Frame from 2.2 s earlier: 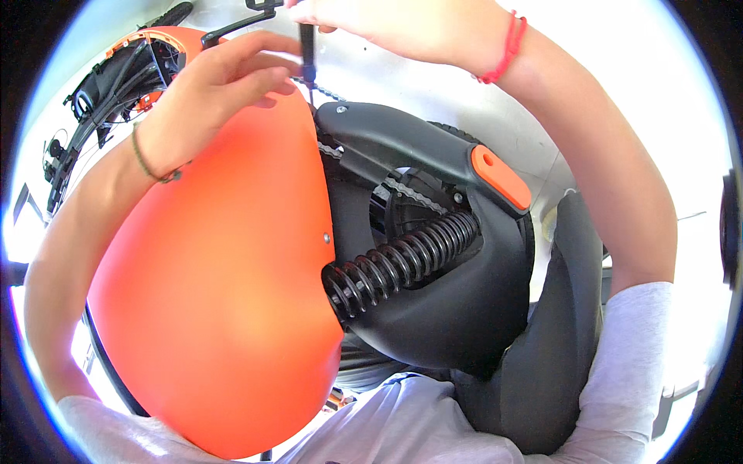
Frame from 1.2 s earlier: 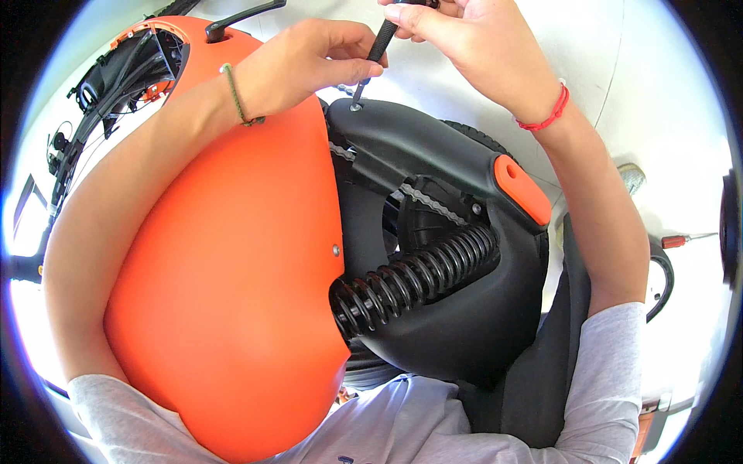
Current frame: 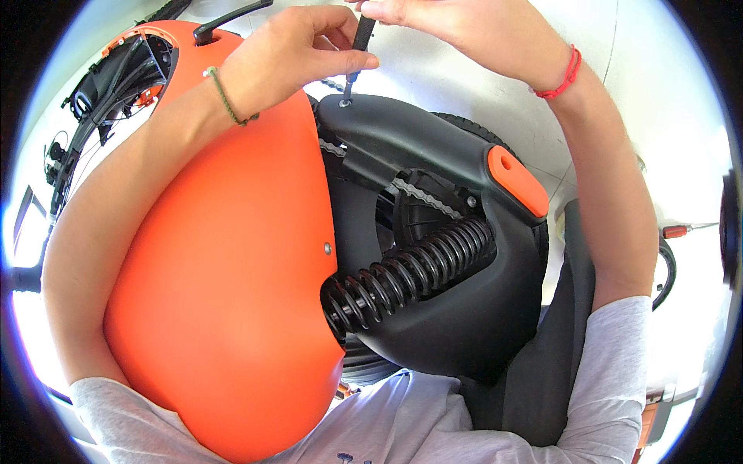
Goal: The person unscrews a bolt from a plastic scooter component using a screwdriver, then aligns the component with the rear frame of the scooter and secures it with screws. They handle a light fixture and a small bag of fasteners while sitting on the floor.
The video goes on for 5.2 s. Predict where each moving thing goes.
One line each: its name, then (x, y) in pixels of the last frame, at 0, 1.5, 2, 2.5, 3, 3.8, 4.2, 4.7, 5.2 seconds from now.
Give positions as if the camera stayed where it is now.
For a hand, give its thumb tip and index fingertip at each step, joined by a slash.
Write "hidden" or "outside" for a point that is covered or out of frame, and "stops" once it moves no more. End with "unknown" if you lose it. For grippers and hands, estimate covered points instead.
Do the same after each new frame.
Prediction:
black L-shaped screwdriver: (363, 32) (371, 30) (352, 41) (382, 44) (364, 43) (369, 26) (361, 30) stops
small silver bolt: (345, 103) (353, 103) (352, 102) (363, 97) (356, 86) (351, 81) (342, 84) (345, 85) (355, 78)
left hand: (364, 64)/(355, 56) (373, 51)/(374, 48) (370, 55)/(369, 56) (379, 64)/(389, 54) (373, 65)/(378, 70) (360, 57)/(370, 56) (357, 65)/(367, 61) (370, 67)/(380, 71) (374, 63)/(385, 63)
right hand: (379, 9)/(365, 1) outside outside/(396, 28) outside/(430, 29) (379, 8)/(421, 15) outside/(420, 13) (390, 20)/(399, 5) outside/(406, 23) outside

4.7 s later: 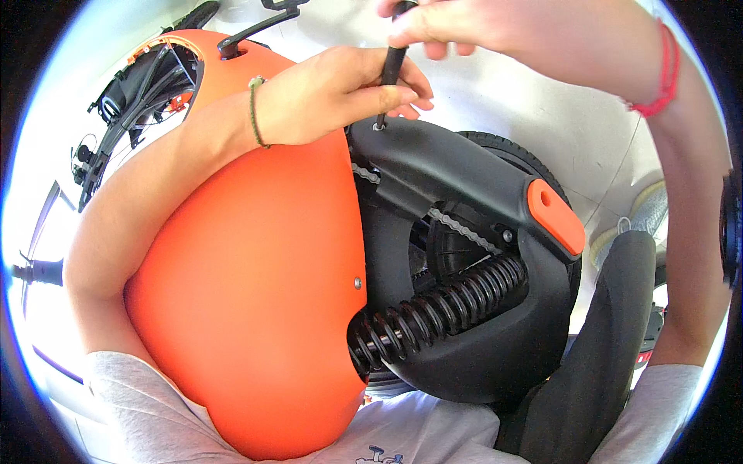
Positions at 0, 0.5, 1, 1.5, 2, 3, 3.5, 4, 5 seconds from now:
black L-shaped screwdriver: (394, 61) (397, 59) (399, 71) (397, 70) (401, 67) (408, 63) (414, 68) (414, 66) (407, 66)
left hand: (406, 96)/(417, 99) (411, 93)/(422, 91) (352, 152)/(393, 113) (364, 151)/(393, 110) (364, 149)/(395, 114) (363, 150)/(394, 119) (357, 153)/(401, 115) (355, 148)/(392, 115) (390, 123)/(396, 119)
right hand: (389, 22)/(445, 53) (428, 13)/(469, 21) (397, 25)/(419, 28) (400, 35)/(370, 9) (419, 37)/(391, 31) (418, 52)/(432, 40) (386, 27)/(450, 45) (443, 49)/(460, 49) (422, 47)/(433, 24)

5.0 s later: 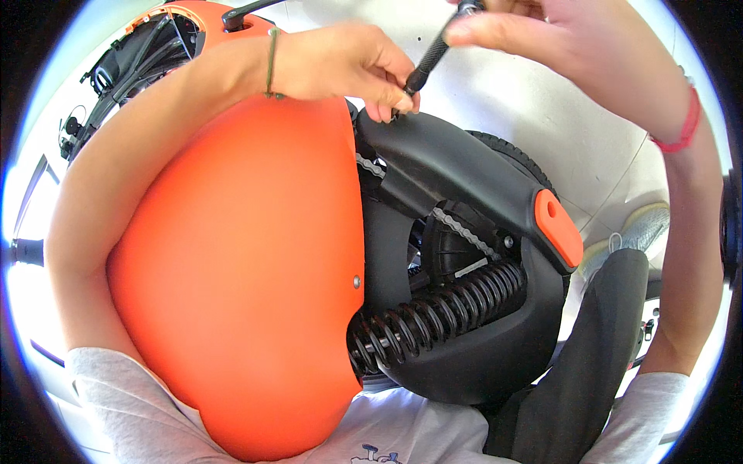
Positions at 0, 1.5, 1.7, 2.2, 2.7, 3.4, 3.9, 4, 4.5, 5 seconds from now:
black L-shaped screwdriver: (433, 56) (429, 49) (451, 54) (561, 76) (473, 108) (501, 71) (438, 107) stops
left hand: (403, 113)/(408, 110) (423, 86)/(439, 88) (375, 109)/(406, 82) (359, 143)/(372, 108) (364, 137)/(373, 107) (392, 116)/(375, 105) (394, 118)/(379, 101) (397, 119)/(382, 103) (385, 95)/(387, 91) (373, 111)/(378, 105)
right hand: (464, 39)/(472, 17) (465, 40)/(461, 12) (484, 25)/(488, 24) (512, 65)/(511, 71) (440, 123)/(451, 113) (475, 77)/(464, 69) (423, 177)/(455, 130) (425, 173)/(453, 128) (430, 174)/(456, 131) (421, 175)/(454, 131)

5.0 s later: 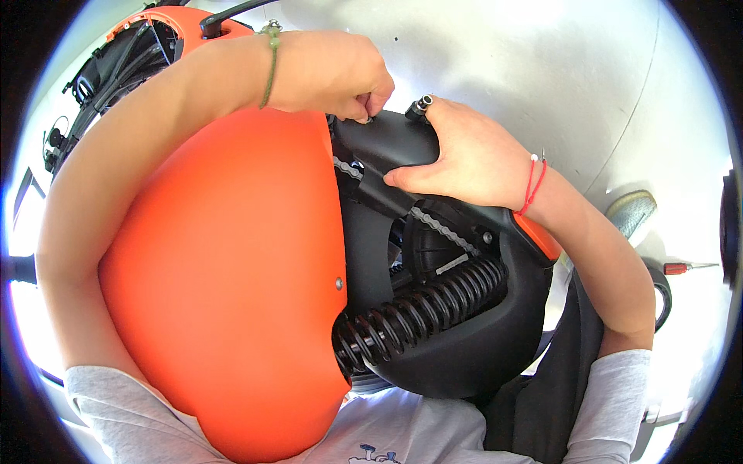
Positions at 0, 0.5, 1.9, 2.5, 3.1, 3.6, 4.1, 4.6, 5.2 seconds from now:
black L-shaped screwdriver: (418, 109) (500, 24) (421, 62) (421, 56) (432, 60) (431, 53) (430, 60) (419, 49) (437, 64)
left hand: (352, 115)/(357, 109) (362, 105)/(360, 101) (376, 122)/(379, 109) (381, 105)/(414, 82) (397, 92)/(424, 64) (409, 110)/(438, 65) (342, 121)/(351, 114) (345, 109)/(349, 109) (348, 119)/(350, 112)
right hand: (400, 177)/(432, 132) (473, 14)/(472, 9) (428, 54)/(397, 60) (409, 54)/(398, 34) (412, 70)/(405, 46) (408, 61)/(399, 38) (420, 73)/(407, 41) (411, 62)/(405, 31) (411, 75)/(407, 41)

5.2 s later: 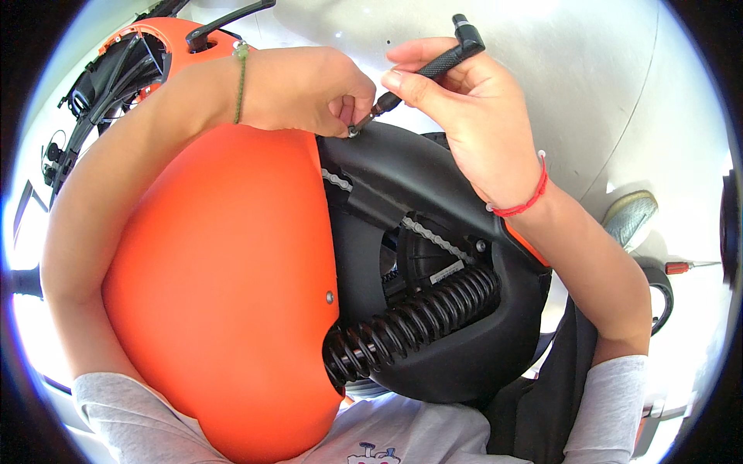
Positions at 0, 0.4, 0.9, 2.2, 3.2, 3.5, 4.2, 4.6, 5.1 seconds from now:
black L-shaped screwdriver: (427, 72) (459, 62) (508, 68) (373, 141) (397, 73) (433, 20) (406, 69) (393, 81) (397, 78)
small silver bolt: (353, 131) hidden hidden (297, 111) (322, 122) (332, 130) (330, 140) (332, 145) (333, 149)
black plastic fender with orange insert: (490, 227) (490, 227) (490, 227) (459, 230) (456, 220) stops
left hand: (339, 130)/(341, 122) (336, 124)/(340, 118) (325, 97)/(335, 90) (278, 120)/(293, 111) (312, 130)/(320, 122) (317, 134)/(331, 128) (316, 142)/(325, 130) (321, 147)/(326, 130) (324, 140)/(332, 133)
right hand: (400, 85)/(395, 49) (455, 73)/(439, 25) (483, 81)/(452, 47) (347, 187)/(347, 135) (362, 90)/(371, 105) (411, 2)/(406, 26) (431, 47)/(429, 46) (416, 68)/(411, 60) (404, 79)/(390, 68)

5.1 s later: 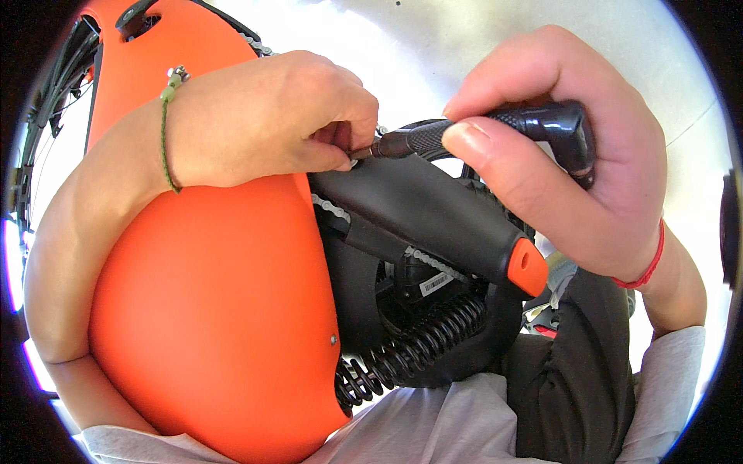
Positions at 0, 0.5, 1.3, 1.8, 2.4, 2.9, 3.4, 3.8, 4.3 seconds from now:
black L-shaped screwdriver: (482, 128) (479, 108) (469, 158) (468, 154) (441, 216) (446, 210) (440, 186) (456, 150) (457, 160)
small silver bolt: (352, 160) (354, 163) (353, 163) (355, 164) (344, 173) (343, 173) (339, 175) hidden hidden
black plastic fender with orange insert: (486, 259) (486, 259) (486, 259) (486, 259) (451, 249) (459, 253) (468, 268) (460, 273) (460, 273)
left hand: (340, 148)/(348, 136) (339, 149)/(347, 138) (338, 151)/(349, 143) (334, 153)/(347, 145) (329, 144)/(347, 129) (331, 154)/(366, 132) (327, 156)/(366, 135) (372, 176)/(398, 138) (378, 180)/(394, 152)
right hand: (490, 132)/(476, 109) (470, 131)/(454, 114) (484, 153)/(467, 146) (483, 161)/(466, 154) (476, 230)/(463, 208) (483, 233)/(466, 215) (480, 208)/(458, 184) (483, 142)/(475, 122) (538, 232)/(503, 143)

